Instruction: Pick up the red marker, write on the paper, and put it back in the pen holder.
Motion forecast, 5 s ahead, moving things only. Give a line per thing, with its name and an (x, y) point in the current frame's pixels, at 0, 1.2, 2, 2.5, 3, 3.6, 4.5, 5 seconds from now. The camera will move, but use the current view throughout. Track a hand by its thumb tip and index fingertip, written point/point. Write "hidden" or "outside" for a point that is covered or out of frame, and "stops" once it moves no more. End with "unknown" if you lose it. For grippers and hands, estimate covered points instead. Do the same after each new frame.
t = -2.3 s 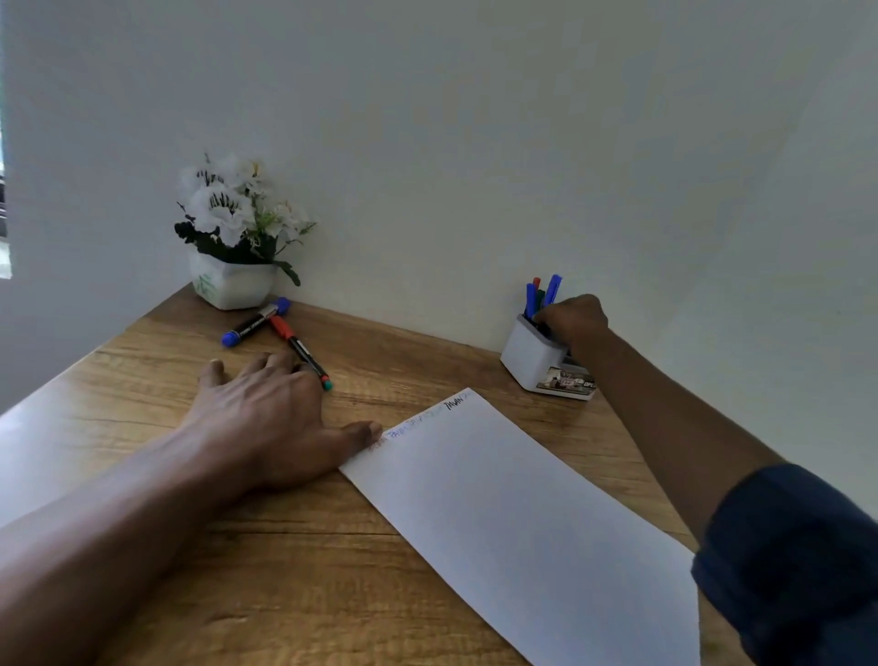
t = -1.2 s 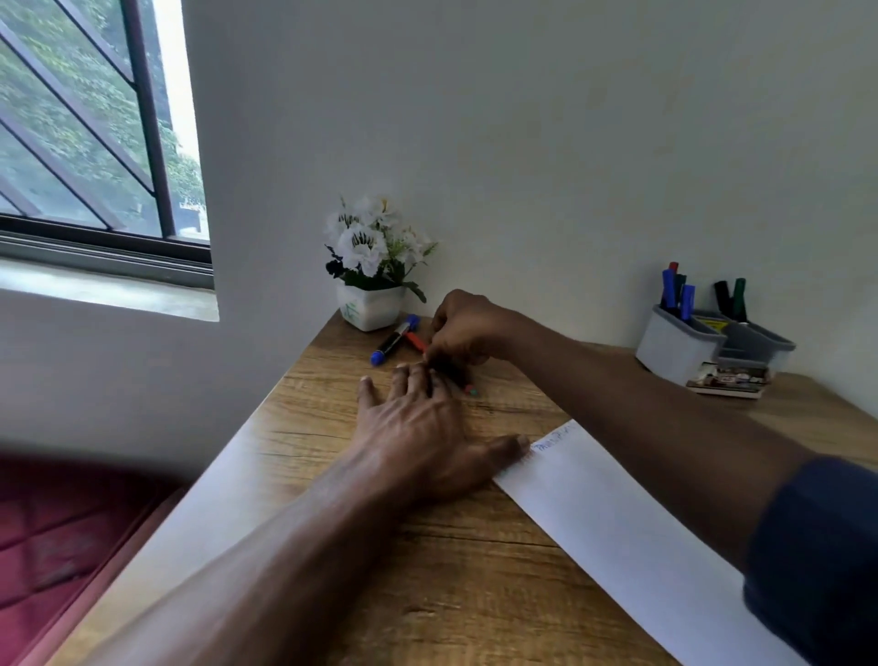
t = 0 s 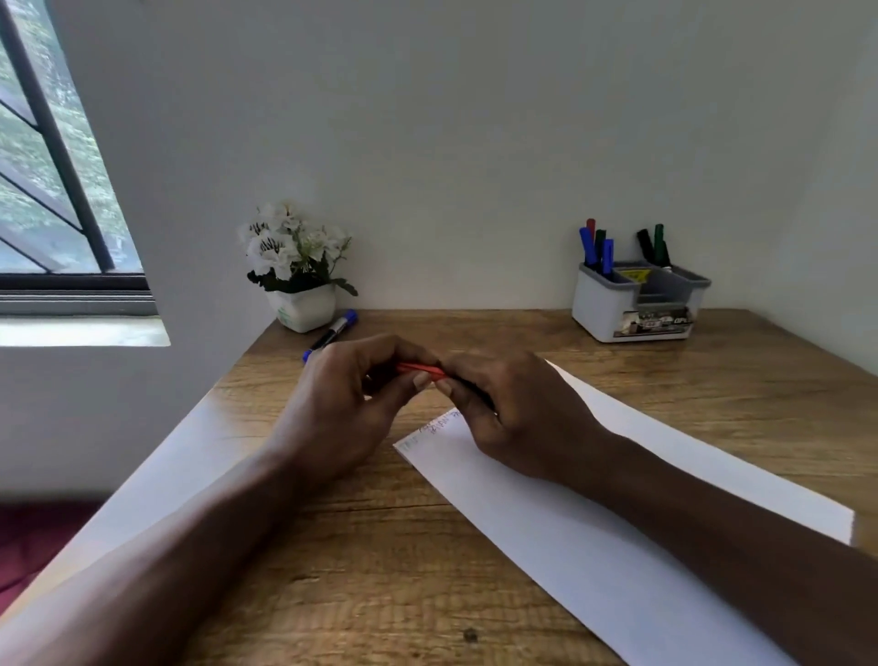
red marker: (460, 386) (544, 311) (489, 417) (475, 405) (473, 410) (476, 406) stops
red marker cap: (420, 369) hidden (365, 395) stops
left hand: (427, 377)/(439, 364) (411, 379)/(380, 378) (423, 415)/(354, 359) (421, 418)/(361, 369) (420, 419)/(363, 372) (420, 419)/(363, 379) stops
right hand: (440, 379)/(429, 375) (554, 302)/(533, 304) (432, 432)/(426, 432) (423, 437)/(444, 445) (421, 438)/(438, 447) (423, 433)/(442, 446) (426, 426)/(448, 439) (424, 424)/(452, 436)

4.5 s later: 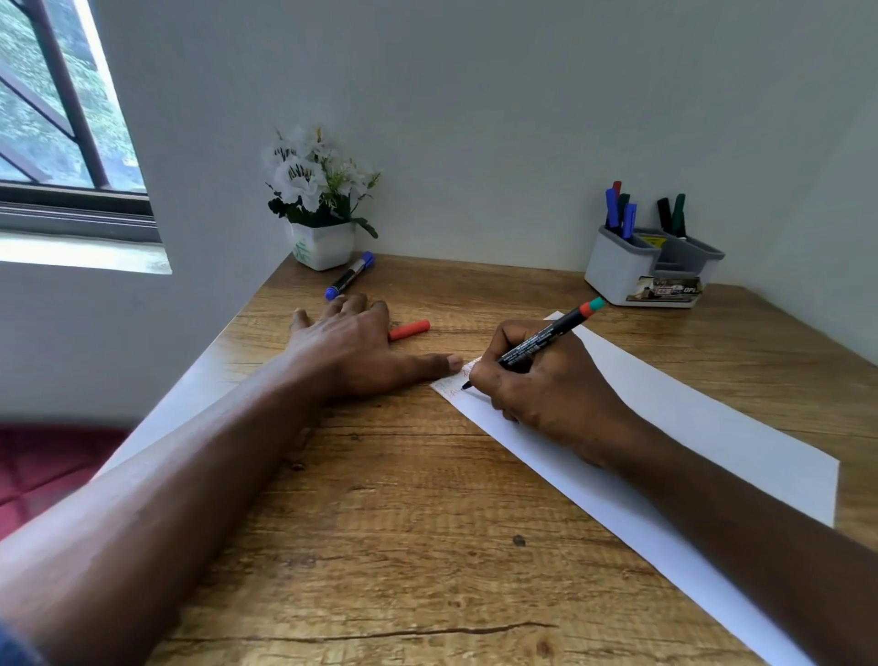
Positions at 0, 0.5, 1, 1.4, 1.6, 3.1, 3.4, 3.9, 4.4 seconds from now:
red marker: (536, 342) (535, 341) (574, 322) (606, 316) (616, 311) (600, 310) (595, 310) (589, 317) (604, 288)
red marker cap: (409, 330) (409, 330) (409, 330) (430, 323) (428, 325) (477, 307) (491, 307) (510, 322) (535, 266)
left hand: (461, 357)/(388, 323) (457, 354)/(387, 322) (435, 324)/(405, 297) (426, 325)/(414, 307) (408, 326)/(414, 319) (438, 305)/(453, 302) (450, 309)/(456, 303) (468, 329)/(471, 328) (477, 325)/(460, 296)
right hand: (466, 363)/(486, 377) (465, 361)/(490, 375) (503, 327)/(494, 343) (515, 295)/(484, 319) (519, 295)/(487, 315) (514, 305)/(503, 309) (513, 305)/(497, 310) (510, 317)/(512, 330) (542, 271)/(516, 266)

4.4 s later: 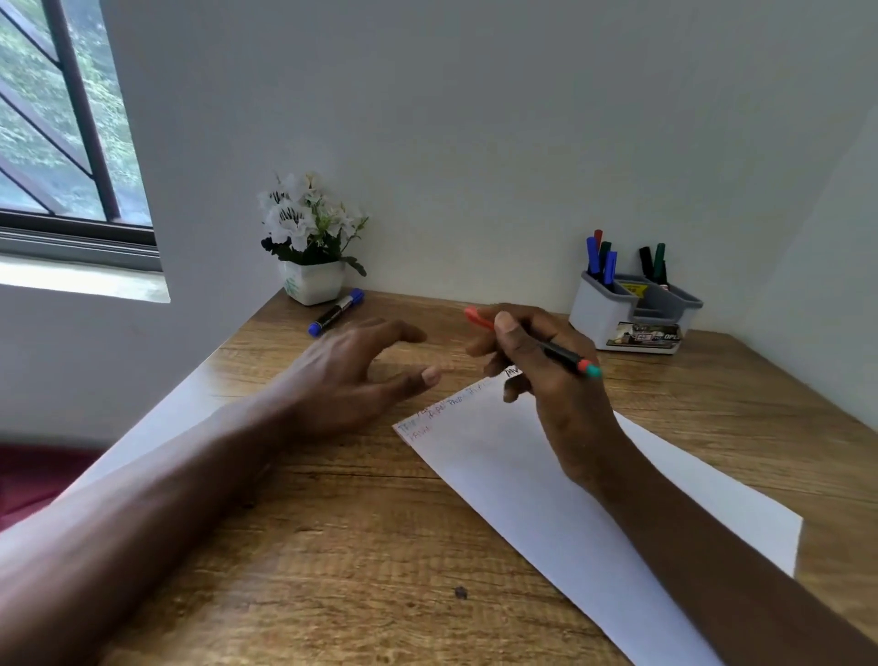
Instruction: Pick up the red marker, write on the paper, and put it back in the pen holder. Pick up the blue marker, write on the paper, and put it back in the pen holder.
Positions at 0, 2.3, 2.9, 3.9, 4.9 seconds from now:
red marker: (535, 343) (671, 269) stops
blue marker: (336, 312) (336, 312) (336, 312) (462, 234) (503, 350)
red marker cap: (479, 319) (671, 265) stops
blue marker cap: (357, 297) (357, 297) (357, 297) (452, 283) (452, 369)
left hand: (441, 368)/(432, 337) (436, 406)/(432, 354) (432, 400)/(429, 350) (436, 380)/(428, 324) (450, 369)/(478, 354)
right hand: (502, 319)/(482, 312) (672, 282)/(674, 280) (447, 321)/(433, 301) (454, 256)/(465, 251) (484, 334)/(471, 357)

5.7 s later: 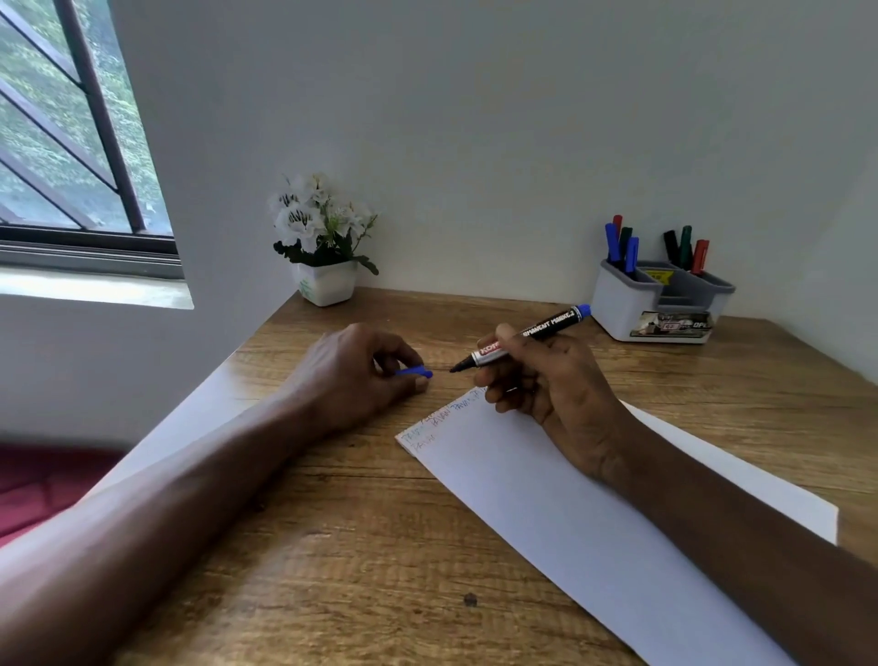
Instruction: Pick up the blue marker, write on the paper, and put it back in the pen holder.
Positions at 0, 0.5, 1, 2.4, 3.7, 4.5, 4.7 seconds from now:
blue marker: (523, 339) (526, 377) (508, 382) (503, 387) (513, 379) (549, 362) (537, 358)
left hand: (430, 376)/(422, 359) (434, 405)/(386, 340) (432, 409)/(387, 342) (429, 409)/(390, 344) (429, 409)/(391, 343) (432, 371)/(416, 333) (430, 375)/(418, 354)
right hand: (501, 327)/(479, 351) (471, 373)/(454, 389) (456, 412)/(465, 411) (449, 414)/(469, 418) (458, 405)/(476, 410) (495, 367)/(491, 363) (506, 339)/(474, 347)

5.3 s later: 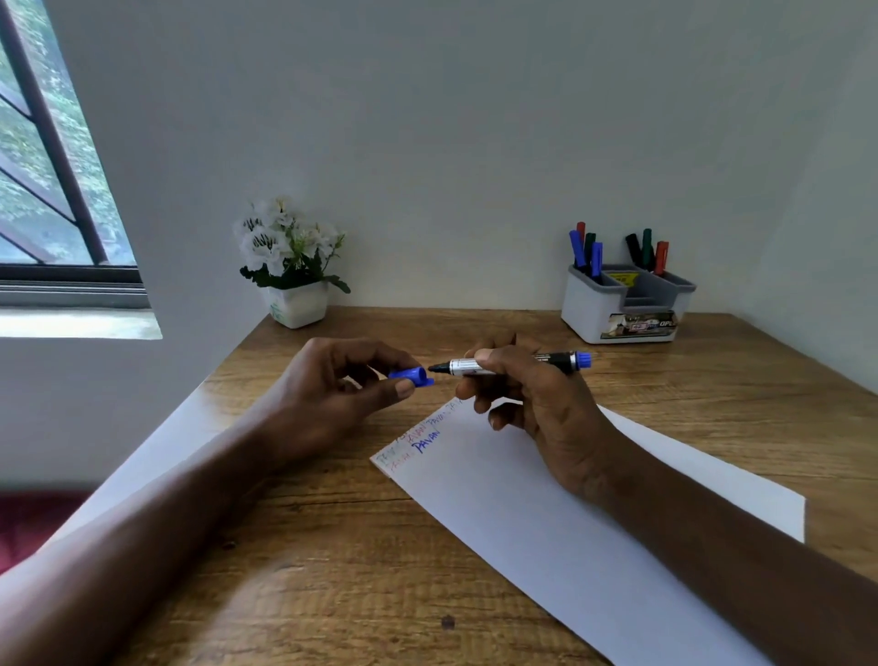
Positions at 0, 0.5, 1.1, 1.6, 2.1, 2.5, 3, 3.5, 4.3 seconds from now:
blue marker: (512, 364) (492, 370) (485, 368) (519, 328) (639, 277) (718, 200) (671, 266) (680, 256) (680, 256)
white sheet of paper: (576, 511) (576, 511) (576, 511) (576, 511) (576, 511) (576, 511) (576, 511) (576, 511) (527, 494)
blue marker cap: (409, 376) (419, 381) (421, 382) (457, 317) (655, 225) (744, 159) (673, 249) (683, 242) (683, 242)
left hand: (408, 384)/(424, 369) (421, 387)/(433, 383) (418, 385)/(426, 393) (430, 375)/(422, 348) (433, 412)/(425, 366) (430, 406)/(428, 366) (433, 405)/(428, 368) (420, 385)/(417, 359) (414, 421)/(396, 388)
right hand: (479, 352)/(465, 363) (458, 362)/(461, 376) (457, 357)/(450, 375) (515, 292)/(478, 310) (636, 267)/(661, 237) (727, 193)/(752, 141) (666, 269)/(681, 230) (572, 433)/(545, 379) (530, 444)/(547, 410)

